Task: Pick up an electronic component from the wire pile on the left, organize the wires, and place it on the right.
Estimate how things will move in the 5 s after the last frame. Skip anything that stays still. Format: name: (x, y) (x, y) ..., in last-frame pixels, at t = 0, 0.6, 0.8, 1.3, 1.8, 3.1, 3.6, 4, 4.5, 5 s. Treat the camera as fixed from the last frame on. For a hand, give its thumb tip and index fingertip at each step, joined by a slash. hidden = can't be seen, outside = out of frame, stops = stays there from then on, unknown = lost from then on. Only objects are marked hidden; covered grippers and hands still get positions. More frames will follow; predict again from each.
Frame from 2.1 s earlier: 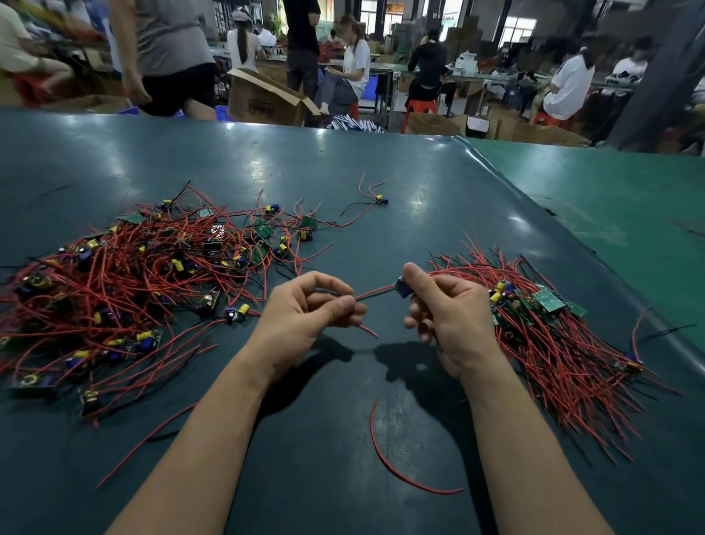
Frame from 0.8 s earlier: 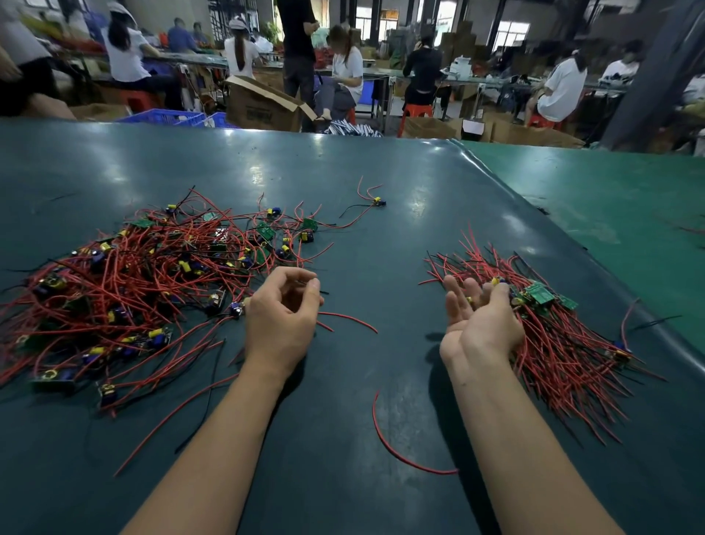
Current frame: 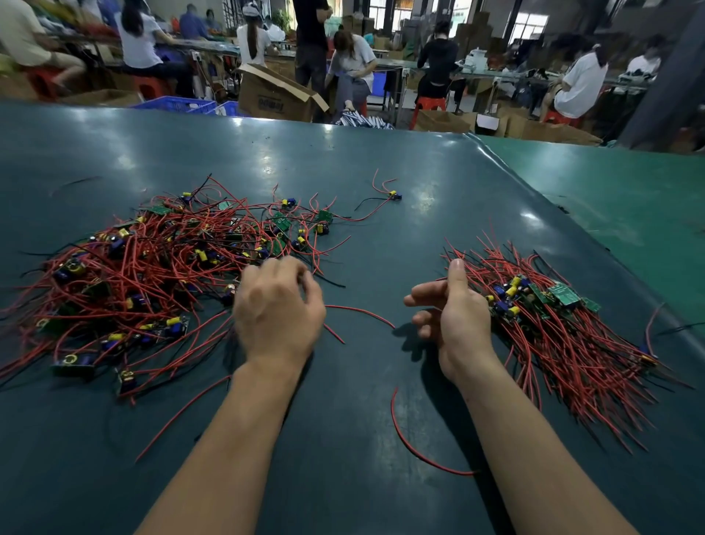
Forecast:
small circuit board with red and black wires: (229, 293) (235, 275) (264, 236) (389, 287) (377, 294) (372, 290) (373, 289) (378, 291) (358, 277) (351, 280)
left hand: (303, 273)/(299, 272) (237, 271)/(225, 264) (261, 239)/(252, 227) (385, 295)/(376, 279) (365, 284)/(363, 287) (380, 299)/(372, 293) (380, 299)/(374, 295) (387, 305)/(377, 298) (367, 283)/(363, 280) (373, 271)/(341, 285)
right hand: (456, 259)/(417, 294) (456, 259)/(416, 297) (430, 261)/(405, 297) (391, 285)/(390, 286) (391, 283)/(389, 283) (393, 283)/(390, 289) (459, 264)/(456, 268) (390, 287)/(387, 295) (453, 270)/(448, 276) (413, 265)/(431, 236)

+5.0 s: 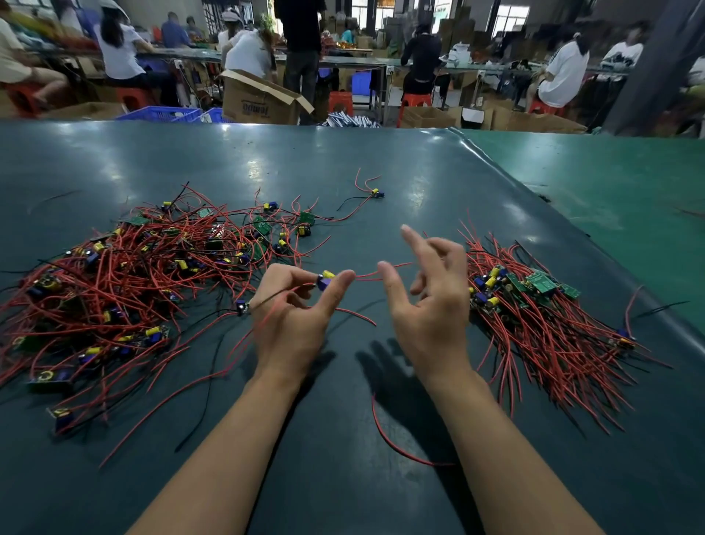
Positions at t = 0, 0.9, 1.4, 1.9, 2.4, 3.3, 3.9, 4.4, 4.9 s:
small circuit board with red and black wires: (325, 280) (353, 285) (357, 291) (349, 281) (338, 279) (354, 279) (376, 274) (490, 270) (501, 278)
left hand: (347, 271)/(317, 286) (356, 291)/(349, 271) (363, 297)/(356, 277) (359, 287)/(347, 268) (353, 282)/(337, 266) (354, 287)/(357, 252) (336, 284)/(338, 275) (296, 268)/(296, 258) (304, 278)/(303, 263)
right hand: (386, 262)/(403, 232) (373, 267)/(369, 274) (466, 242)/(454, 258) (419, 242)/(380, 265) (479, 241)/(461, 252) (361, 281)/(354, 269) (383, 269)/(382, 269) (480, 267)/(467, 277) (481, 267)/(454, 271)

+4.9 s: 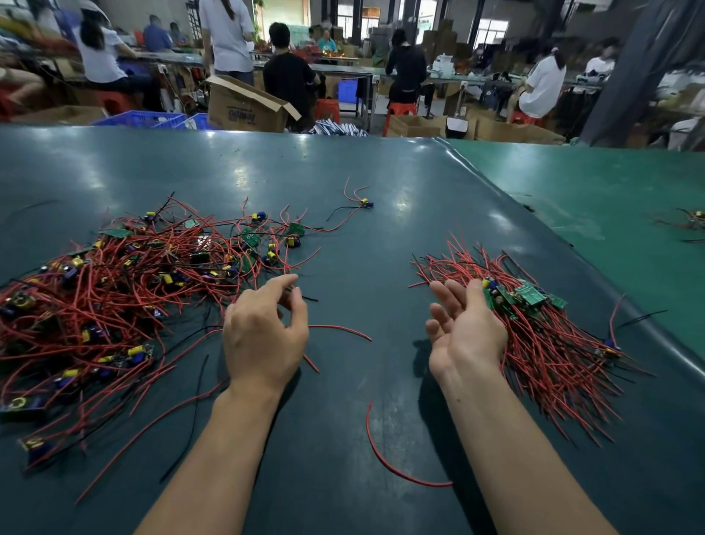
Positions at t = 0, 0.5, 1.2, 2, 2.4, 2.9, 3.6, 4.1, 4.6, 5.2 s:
small circuit board with red and black wires: hidden hidden (272, 260) (376, 283) (350, 299) (346, 300) (354, 306) (351, 305) (291, 309) (355, 330)
left hand: (295, 292)/(294, 276) (248, 313)/(237, 298) (277, 278)/(278, 263) (368, 316)/(358, 328) (342, 292)/(341, 288) (338, 295)/(343, 301) (345, 300)/(348, 307) (344, 296)/(343, 308) (272, 257)/(277, 278) (357, 300)/(375, 330)
right hand: (472, 280)/(446, 284) (442, 291)/(440, 291) (373, 293)/(364, 300) (375, 296)/(374, 278) (352, 306)/(352, 290) (408, 270)/(406, 277) (431, 269)/(428, 274) (443, 270)/(447, 261) (376, 297)/(387, 268) (371, 287)/(363, 299)

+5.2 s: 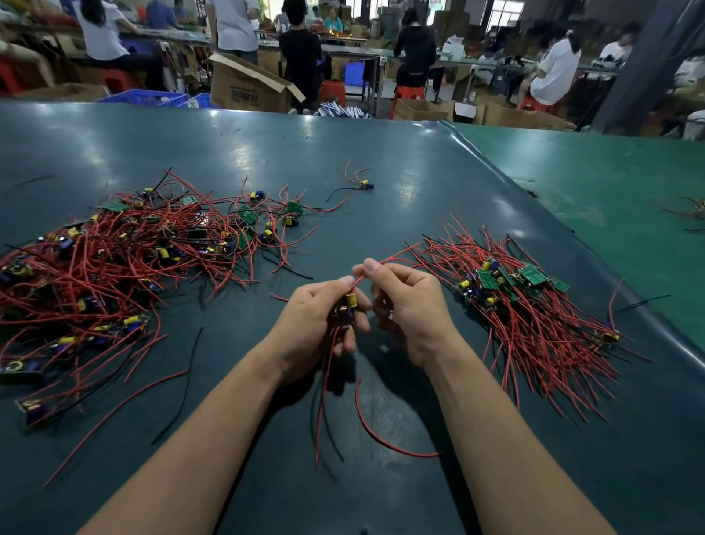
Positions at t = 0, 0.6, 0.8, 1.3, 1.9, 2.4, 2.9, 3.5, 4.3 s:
small circuit board with red and black wires: (347, 307) (348, 326) (347, 327) (347, 314) (353, 288) (359, 280) (362, 278) (487, 271) (473, 281)
left hand: (350, 277)/(366, 306) (365, 299)/(367, 335) (370, 305)/(365, 336) (354, 282)/(369, 311) (361, 286)/(375, 285) (352, 276)/(373, 300) (341, 288)/(346, 318) (261, 243)/(266, 262) (252, 270)/(247, 269)
right hand: (364, 264)/(355, 276) (406, 251)/(395, 268) (403, 256)/(398, 250) (358, 269)/(347, 283) (440, 241)/(421, 249) (365, 273)/(358, 285) (366, 269)/(361, 288) (451, 238)/(437, 257) (377, 270)/(372, 293)

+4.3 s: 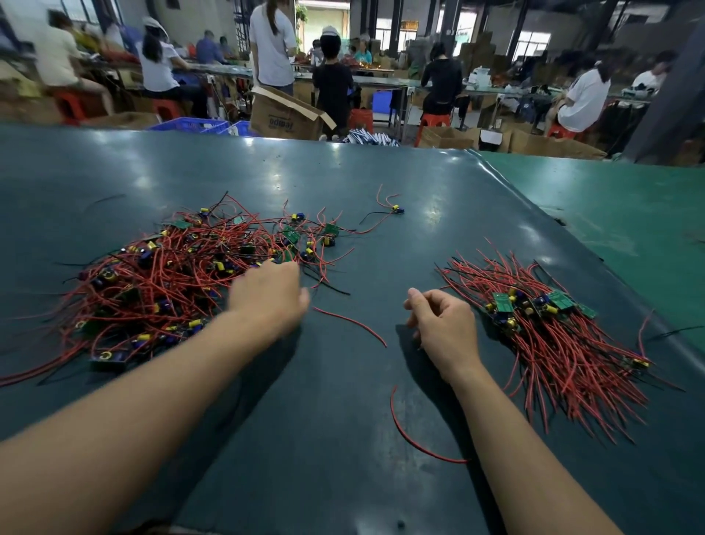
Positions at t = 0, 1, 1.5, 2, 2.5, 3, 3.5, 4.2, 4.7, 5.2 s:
small circuit board with red and black wires: hidden (275, 261) (334, 276) (391, 291) (376, 302) (353, 288) (360, 291) (385, 297) (392, 302) (376, 272)
left hand: (299, 284)/(294, 284) (269, 251)/(271, 247) (430, 321)/(439, 305) (400, 305)/(390, 298) (368, 299)/(357, 298) (353, 299)/(346, 295) (366, 308)/(352, 291) (387, 304)/(378, 292) (390, 301)/(384, 303) (373, 270)/(371, 275)
right hand: (411, 289)/(405, 310) (409, 292)/(403, 315) (403, 311)/(389, 297) (414, 283)/(416, 284) (427, 278)/(424, 280) (420, 270)/(414, 302) (387, 286)/(372, 314) (392, 298)/(392, 294) (394, 290)/(391, 294) (390, 294)/(388, 295)

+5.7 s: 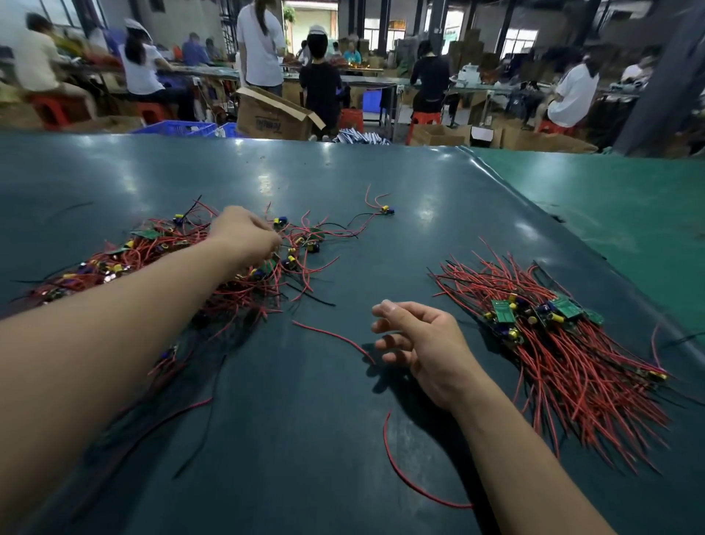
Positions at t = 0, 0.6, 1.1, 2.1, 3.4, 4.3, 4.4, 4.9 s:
small circuit board with red and black wires: (195, 315) (195, 315) (256, 315) (385, 314) (379, 308) (389, 320) (383, 315) (370, 304)
left hand: (276, 242)/(278, 246) (186, 300)/(175, 289) (221, 301)/(210, 288) (370, 316)/(380, 301) (376, 316)/(378, 306) (385, 325)/(391, 317) (381, 321)/(387, 312) (369, 313)/(373, 301)
right hand: (379, 304)/(373, 313) (381, 308)/(373, 317) (382, 309)/(374, 316) (401, 292)/(404, 300) (430, 275)/(423, 295) (471, 277)/(453, 283) (482, 275)/(461, 286) (421, 277)/(409, 290)

